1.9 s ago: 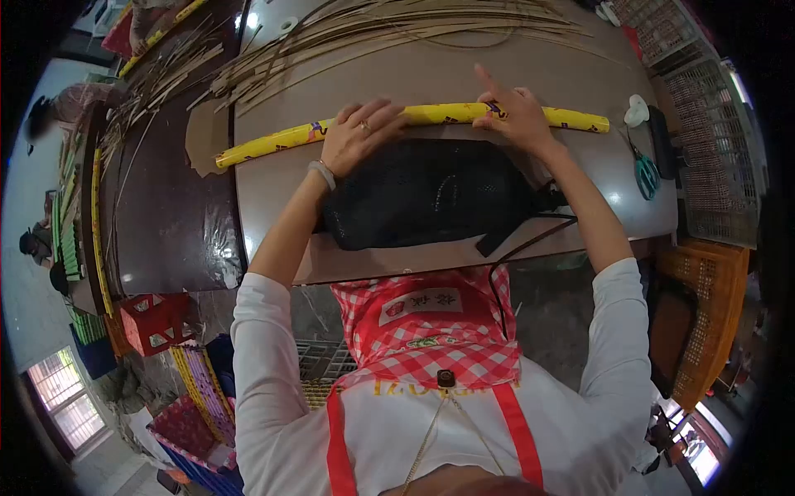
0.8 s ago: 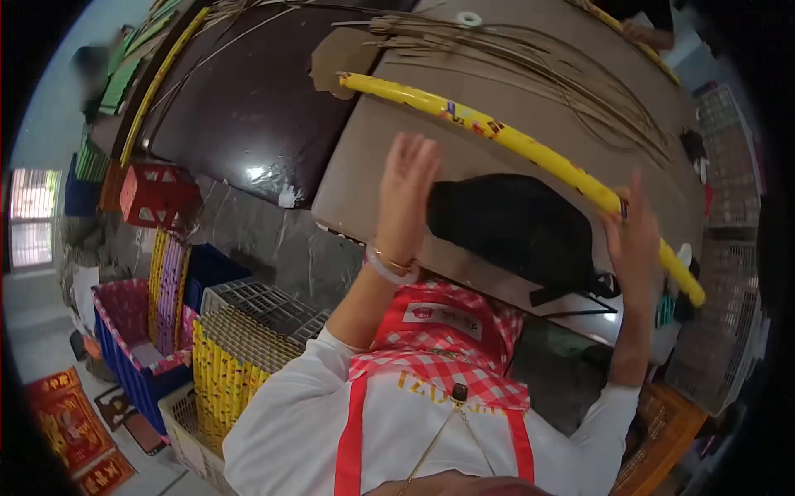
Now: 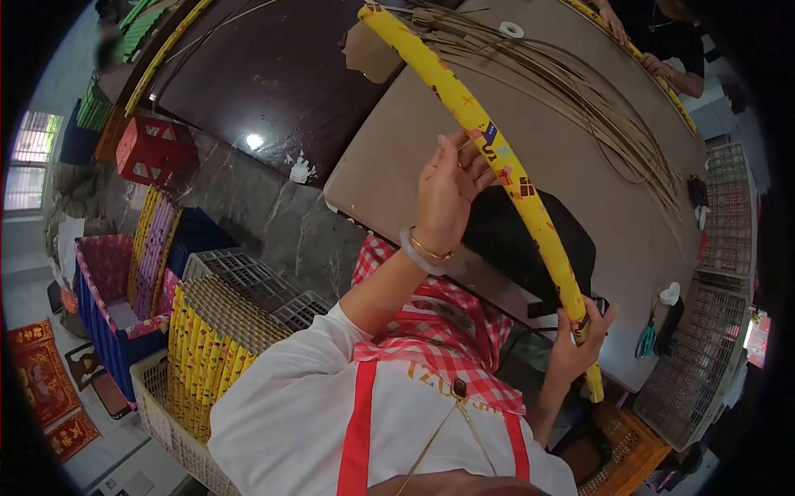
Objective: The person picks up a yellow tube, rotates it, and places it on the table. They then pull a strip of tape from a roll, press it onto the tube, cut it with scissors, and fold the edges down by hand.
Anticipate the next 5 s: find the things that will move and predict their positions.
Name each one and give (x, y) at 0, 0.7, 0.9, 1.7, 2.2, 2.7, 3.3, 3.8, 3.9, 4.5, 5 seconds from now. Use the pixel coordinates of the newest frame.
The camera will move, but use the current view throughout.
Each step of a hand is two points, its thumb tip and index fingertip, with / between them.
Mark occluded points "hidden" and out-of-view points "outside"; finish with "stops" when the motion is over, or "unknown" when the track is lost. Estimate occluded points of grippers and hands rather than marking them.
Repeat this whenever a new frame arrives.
yellow patterned tube: (527, 202) (522, 205) (517, 213) (523, 218) (501, 221) (509, 214) (499, 208) (492, 207) (490, 210) (484, 198) (495, 190)
left hand: (442, 135)/(478, 137) (414, 123)/(470, 120) (436, 118)/(456, 112) (405, 120)/(455, 109) (390, 119)/(420, 110) (354, 113)/(414, 97) (306, 90)/(368, 69) (287, 87)/(341, 68) (276, 86)/(335, 64) (281, 97)/(336, 75) (313, 91)/(369, 70)
right hand: (561, 314)/(617, 303) (565, 314)/(601, 305) (565, 315)/(607, 304) (568, 319)/(618, 311) (567, 318)/(588, 309) (571, 321)/(597, 311) (575, 316)/(602, 308) (576, 314)/(594, 305) (577, 314)/(597, 305) (576, 305)/(601, 300) (580, 306)/(608, 296)

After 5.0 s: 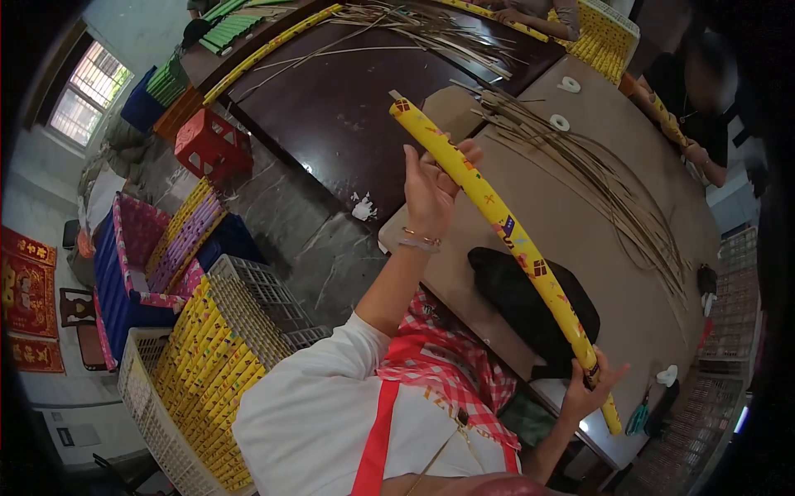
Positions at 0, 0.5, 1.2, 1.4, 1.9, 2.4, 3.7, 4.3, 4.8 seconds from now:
yellow patterned tube: (525, 252) (561, 238) (528, 214) (521, 214) (543, 233) (521, 202) (508, 200) (510, 203) (514, 205)
left hand: (404, 145)/(449, 141) (507, 143)/(519, 163) (428, 118)/(443, 138) (425, 120)/(441, 139) (433, 129)/(451, 146) (436, 127)/(453, 141) (522, 210)/(519, 198) (498, 187)/(515, 198) (514, 197)/(523, 199)
right hand: (580, 363)/(605, 355) (579, 290)/(618, 259) (634, 360)/(662, 363) (640, 354)/(654, 352) (636, 341)/(626, 337) (651, 325)/(639, 313) (635, 318)/(623, 307) (634, 325)/(624, 314) (639, 335)/(630, 322)

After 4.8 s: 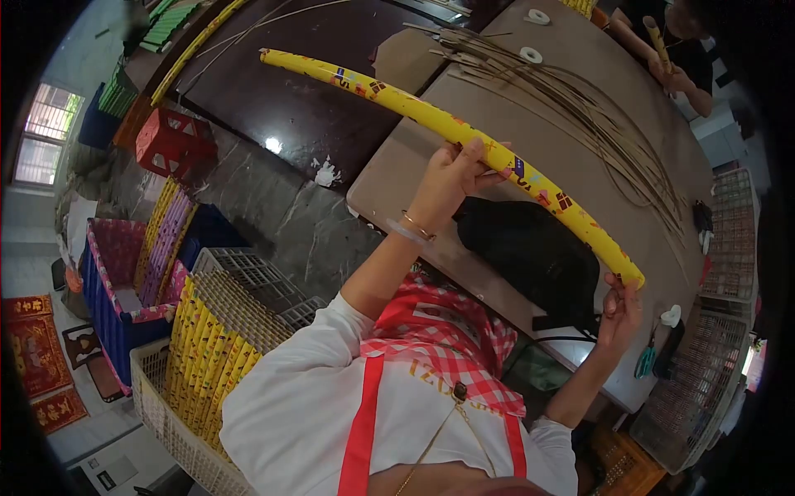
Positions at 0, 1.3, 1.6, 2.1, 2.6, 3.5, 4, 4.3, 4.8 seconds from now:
yellow patterned tube: (478, 145) (490, 157) (488, 162) (489, 170) (484, 175) (388, 73) (392, 80) (392, 78) (446, 77)
left hand: (474, 136)/(486, 137) (462, 142)/(479, 136) (424, 129)/(478, 143) (421, 121)/(431, 122) (339, 107)/(362, 99) (415, 96)/(402, 70) (414, 118)/(404, 89) stops
right hand: (638, 282)/(627, 267) (645, 302)/(636, 287) (644, 305)/(636, 288) (644, 309)/(637, 292) (655, 325)/(649, 312) (505, 137)/(496, 139) (525, 156)/(517, 154) (512, 137)/(516, 122) (562, 152)/(565, 132)

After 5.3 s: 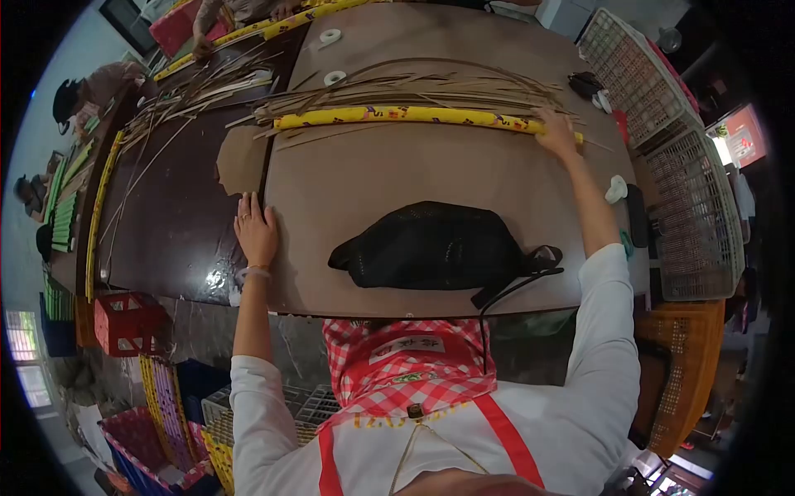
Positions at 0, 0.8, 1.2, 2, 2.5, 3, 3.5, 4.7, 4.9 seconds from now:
yellow patterned tube: (432, 114) (428, 98) stops
yellow patterned tube with loose paper flap: hidden hidden hidden (265, 486) (244, 404) (312, 294) (453, 169) (475, 207) (477, 207)
left hand: (267, 209)/(252, 193) (268, 208)/(246, 194) (251, 303)/(233, 292) (257, 462)/(263, 458) (266, 347)/(265, 329) (423, 250)/(412, 222) (352, 183)/(357, 162) (364, 217)/(372, 197) (362, 218)/(371, 195)
right hand: (540, 132)/(539, 110) (455, 111)/(450, 90) (444, 101)/(443, 84) (400, 98)/(390, 73) (262, 391)/(251, 387) (306, 310)/(302, 296) (525, 187)/(527, 170) (532, 230)/(535, 208) (563, 205)/(569, 195)

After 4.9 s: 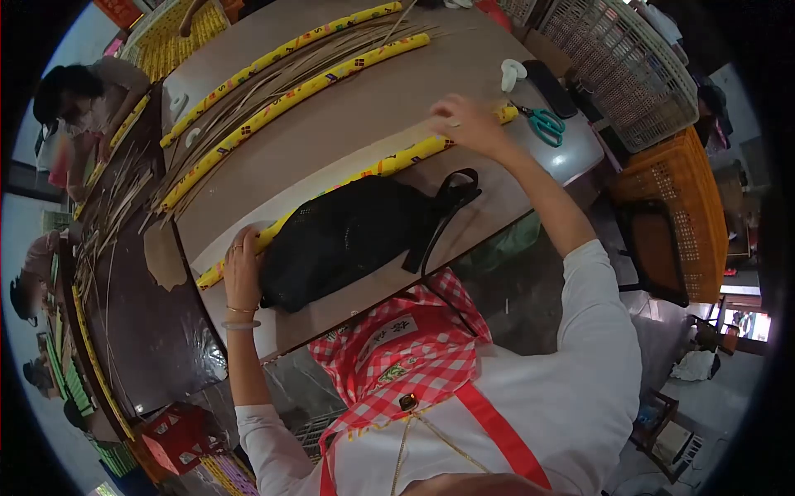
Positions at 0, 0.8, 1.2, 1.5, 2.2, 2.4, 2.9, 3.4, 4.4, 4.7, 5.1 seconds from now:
yellow patterned tube with loose paper flap: (348, 182) (333, 194) stops
white tape roll: (509, 78) (420, 93) (288, 251) (286, 254) (288, 252) (286, 251) (305, 270) (261, 215) (251, 211) stops
left hand: (260, 253)/(253, 231) (258, 255)/(249, 238) (305, 281)/(246, 245) (273, 273)/(274, 251) (292, 276)/(264, 265) (291, 276)/(264, 267) (275, 302)/(265, 301) (193, 267)/(192, 270) (197, 263)/(196, 265) stops
right hand: (435, 127)/(438, 113) (451, 87)/(430, 86) (326, 259)/(290, 230) (305, 266)/(285, 247) (321, 256)/(291, 250) (321, 255)/(289, 248) (316, 265)/(317, 248) (231, 216)/(253, 217) (238, 223)/(262, 210) stops

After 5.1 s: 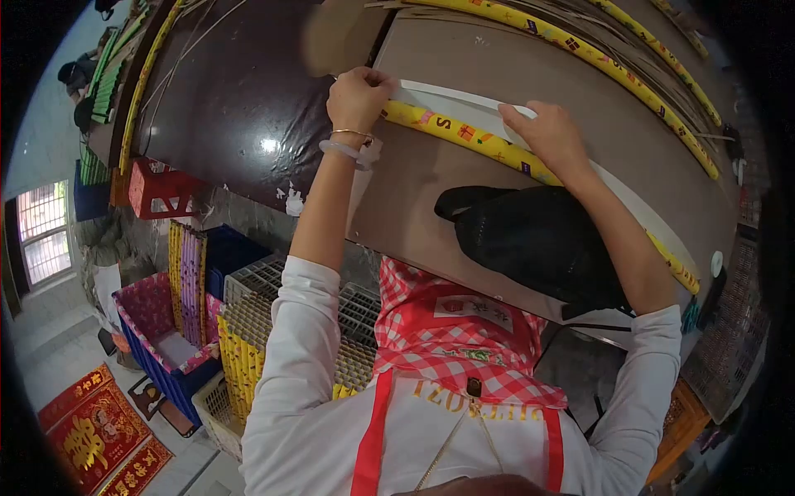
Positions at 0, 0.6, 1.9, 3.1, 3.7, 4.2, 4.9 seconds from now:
white tape roll: (523, 113) (522, 112) (557, 137) (543, 139) hidden hidden hidden
left hand: (392, 84)/(382, 82) (391, 84)/(382, 82) (392, 84)/(385, 82) (392, 82)/(385, 82) (391, 83)/(380, 77) (410, 80)/(407, 78) (501, 112)/(494, 105)
right hand: (504, 109)/(527, 123) (505, 108)/(526, 121) (540, 134)/(557, 140) (543, 136)/(549, 137) (537, 136)/(547, 134) (532, 136)/(543, 130) (529, 135)/(545, 131)

